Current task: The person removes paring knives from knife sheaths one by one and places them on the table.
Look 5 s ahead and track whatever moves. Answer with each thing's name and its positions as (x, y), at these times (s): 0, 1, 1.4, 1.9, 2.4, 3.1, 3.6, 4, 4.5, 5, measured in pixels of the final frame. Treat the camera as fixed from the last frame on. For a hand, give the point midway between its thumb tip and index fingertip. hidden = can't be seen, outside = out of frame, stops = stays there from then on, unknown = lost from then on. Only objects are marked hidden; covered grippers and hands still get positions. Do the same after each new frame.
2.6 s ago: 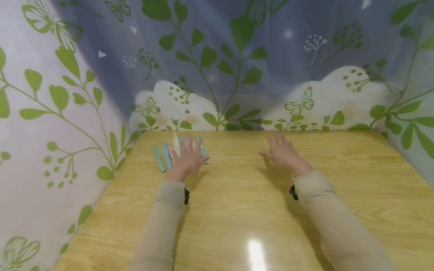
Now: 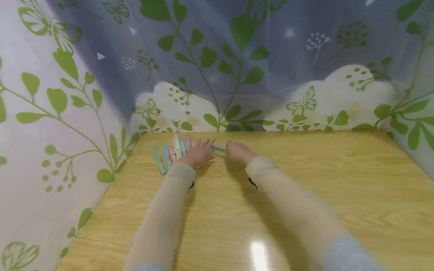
blue-handled paring knife: (226, 150) (260, 162) (265, 170) stops
blue knife sheath: (217, 148) (250, 163) (255, 170) stops
left hand: (216, 147) (247, 165) (254, 171) stops
right hand: (226, 150) (258, 162) (263, 171) (263, 174) stops

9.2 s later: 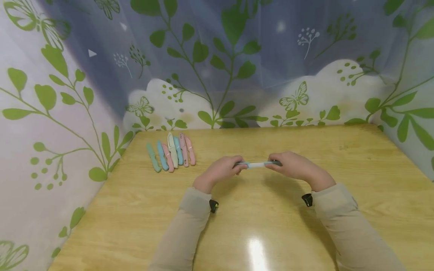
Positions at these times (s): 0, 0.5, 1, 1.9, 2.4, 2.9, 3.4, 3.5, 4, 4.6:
blue-handled paring knife: (266, 164) (266, 164) (266, 163) (271, 159) (268, 153) (249, 143) (240, 144) (238, 146) (234, 149) (233, 149)
blue knife sheath: (243, 164) (242, 164) (242, 164) (237, 162) (236, 154) (227, 142) (221, 142) (220, 142) (221, 143) (222, 147)
left hand: (244, 166) (243, 167) (243, 166) (237, 164) (234, 155) (227, 144) (222, 142) (220, 143) stops
right hand: (265, 166) (266, 166) (266, 166) (272, 163) (267, 156) (247, 146) (239, 147) (236, 147) stops

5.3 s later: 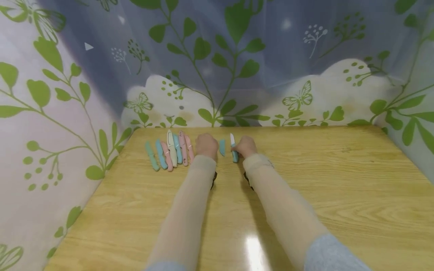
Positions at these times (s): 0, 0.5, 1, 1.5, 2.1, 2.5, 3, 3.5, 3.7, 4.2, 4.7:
pink-handled paring knife: (191, 154) hidden hidden hidden (197, 138) (201, 135) (226, 143) (240, 156) (243, 160) (248, 165) (248, 165)
pink knife sheath: (189, 142) (189, 142) (189, 139) (195, 138) (201, 135) (208, 130) (237, 139) (250, 154) (253, 159) (256, 164) (257, 165)
left hand: (211, 141) (204, 141) (198, 147) (199, 142) (200, 142) (202, 139) (223, 146) (239, 157) (243, 161) (248, 165) (248, 166)
right hand: (234, 149) (234, 149) (234, 149) (233, 150) (236, 143) (238, 134) (240, 140) (245, 152) (247, 158) (252, 166) (252, 165)

